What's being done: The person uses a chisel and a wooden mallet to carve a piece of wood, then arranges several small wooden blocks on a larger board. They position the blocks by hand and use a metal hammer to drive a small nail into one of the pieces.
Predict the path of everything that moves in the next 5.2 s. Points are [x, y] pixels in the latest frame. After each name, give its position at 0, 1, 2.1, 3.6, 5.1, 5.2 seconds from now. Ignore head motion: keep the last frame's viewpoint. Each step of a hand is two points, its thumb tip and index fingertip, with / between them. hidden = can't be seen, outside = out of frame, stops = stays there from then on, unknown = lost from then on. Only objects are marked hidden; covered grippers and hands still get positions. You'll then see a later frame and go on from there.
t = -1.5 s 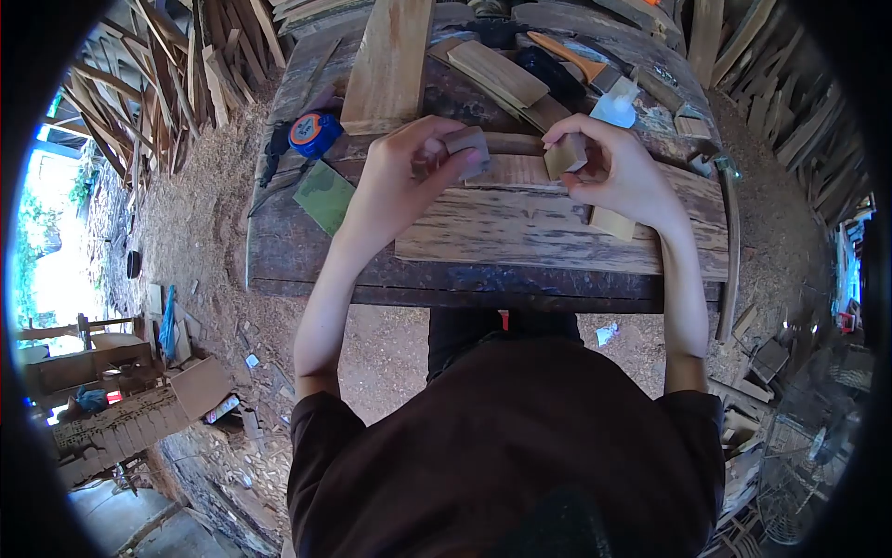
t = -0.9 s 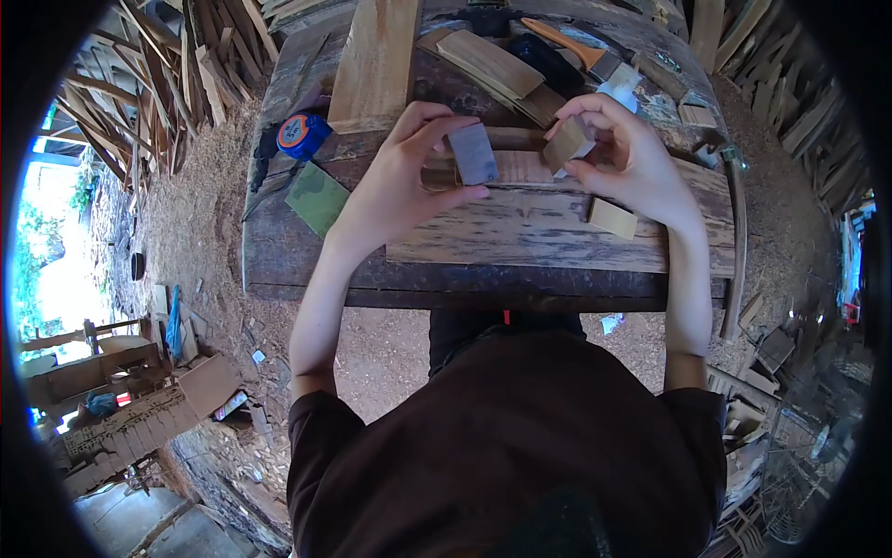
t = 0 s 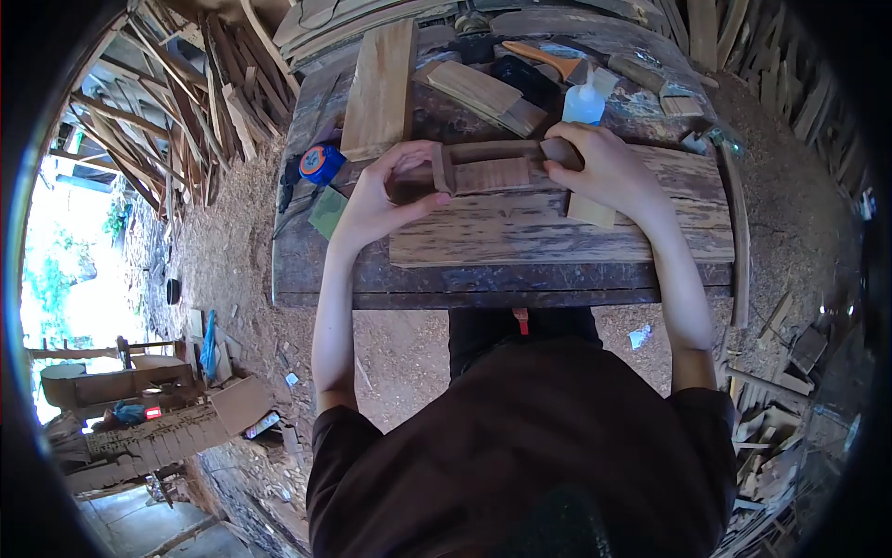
small grey-brown wooden block: [442, 169] [441, 159] [436, 163] [444, 170] [494, 226] [493, 226]
small pale wooden block: [559, 152] [530, 158] [529, 156] [531, 155] [628, 197] [628, 197]
long rectangular wooden piece: [491, 172] [491, 172] [491, 172] [491, 172] [567, 213] [566, 213]
left hand: [445, 201]/[438, 149] [445, 180]/[435, 131] [438, 191]/[427, 146] [444, 200]/[436, 158] [485, 262]/[517, 241] [483, 264]/[517, 243]
right hand: [554, 167]/[557, 142] [541, 185]/[514, 137] [533, 185]/[522, 141] [538, 188]/[523, 140] [533, 300]/[504, 183] [535, 300]/[505, 182]

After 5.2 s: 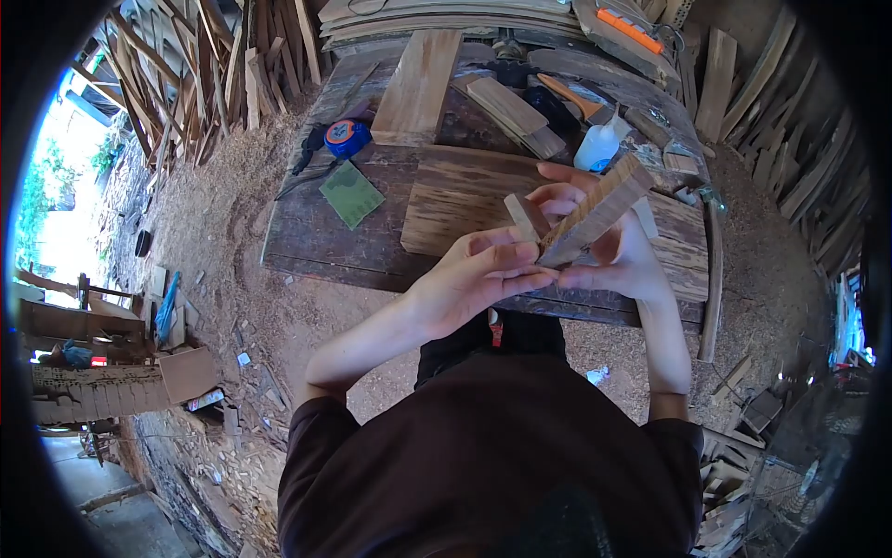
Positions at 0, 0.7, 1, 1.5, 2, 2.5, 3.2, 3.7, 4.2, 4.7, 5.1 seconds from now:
long rectangular wooden piece: [595, 212] [560, 167] [538, 165] [501, 162] [507, 164] stops
left hand: [515, 244]/[539, 237] [510, 232]/[499, 186] [516, 241]/[526, 177] [506, 229]/[517, 187] [518, 233]/[521, 199] [515, 228]/[501, 186] [515, 227]/[507, 192] [513, 226]/[516, 196] stops
right hand: [556, 281]/[545, 181] [570, 214]/[519, 192] [548, 217]/[514, 199] [529, 207]/[520, 204] [535, 191]/[526, 195] [530, 186]/[524, 188] stops

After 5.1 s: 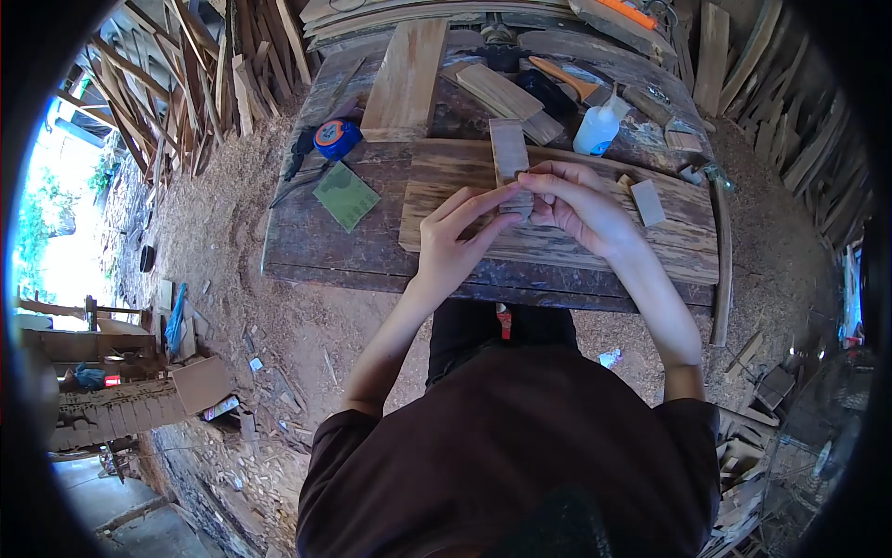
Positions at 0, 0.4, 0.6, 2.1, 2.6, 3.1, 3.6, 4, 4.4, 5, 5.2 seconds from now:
small metal nail: hidden hidden hidden hidden hidden [665, 36] [525, 190] [533, 177] hidden hidden hidden
left hand: [514, 221]/[513, 185] [514, 224]/[509, 188] [514, 220]/[512, 191] [513, 221]/[503, 201] [514, 218]/[505, 199] [512, 219]/[502, 199] [515, 220]/[508, 198] [514, 220]/[506, 201] [511, 222]/[504, 204] [514, 226]/[509, 211] [514, 225]/[509, 210]
right hand: [528, 175]/[523, 180] [528, 177]/[524, 182] [527, 178]/[523, 183] [665, 94]/[668, 92] [652, 92]/[660, 94] [674, 45]/[673, 38] [544, 191]/[535, 182] [551, 180]/[544, 171] [531, 171]/[534, 196] [545, 175]/[534, 193] [541, 152]/[534, 173]

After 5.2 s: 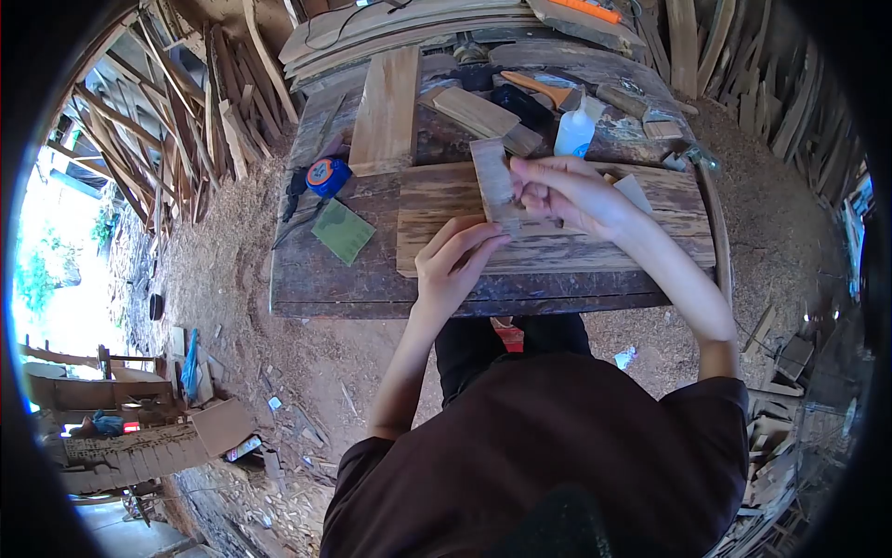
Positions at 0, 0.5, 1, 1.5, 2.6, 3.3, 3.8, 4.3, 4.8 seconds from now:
long rectangular wooden piece: [493, 177] [536, 140] [505, 186] [489, 178] stops
small metal nail: hidden hidden hidden hidden [513, 191] [515, 185] [504, 211] [497, 206] [493, 212]
left hand: [502, 240]/[494, 226] [499, 238]/[445, 182] [500, 244]/[469, 209] [501, 239]/[475, 209] [502, 236]/[490, 211] [501, 236]/[493, 217] stops
right hand: [517, 166]/[515, 187] [550, 158]/[542, 130] [533, 218]/[526, 208] [530, 211]/[501, 190] [536, 210]/[503, 192] [535, 203]/[504, 188] [522, 212]/[504, 209] [507, 203]/[500, 204] [504, 210]/[496, 209]

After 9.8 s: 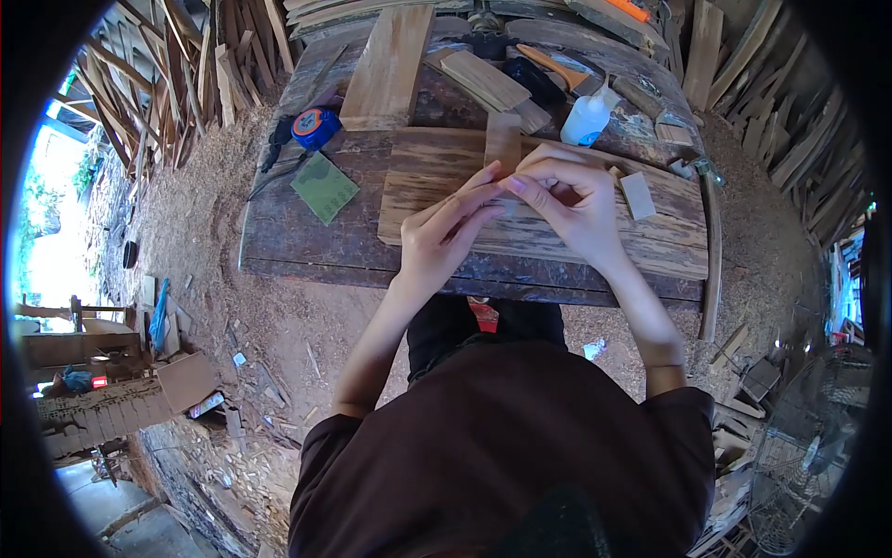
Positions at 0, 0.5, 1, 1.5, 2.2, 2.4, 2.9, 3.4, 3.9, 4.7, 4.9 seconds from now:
small grey-brown wooden block: [507, 204] [507, 203] [508, 205] [501, 208] [502, 255] [500, 237] [501, 175] [508, 168] [537, 240] [534, 228] [535, 230]
long rectangular wooden piece: [503, 141] [492, 144] [499, 151] [501, 154] [701, 239] [706, 215] [693, 162] [689, 131] [659, 184] [543, 181] [544, 181]
large streaked wooden board: [535, 220] [535, 220] [535, 220] [535, 220] [535, 220] [558, 192] [546, 149] [541, 136] stops
left hand: [495, 210]/[500, 185] [495, 209]/[499, 188] [495, 212]/[501, 192] [495, 205]/[466, 155] [496, 256]/[495, 246] [495, 238]/[495, 222] [495, 178]/[503, 150] [503, 167]/[505, 142] [524, 244]/[523, 223] [534, 235]/[523, 213] [533, 235]/[527, 215]
right hand: [512, 185]/[510, 184] [547, 149]/[539, 147] [522, 153]/[514, 180] [505, 176]/[498, 181] [699, 262]/[686, 252] [709, 235]/[690, 230] [702, 181]/[680, 189] [699, 148]/[679, 155] [668, 192]/[647, 189] [556, 184]/[553, 213] [557, 185]/[550, 211]

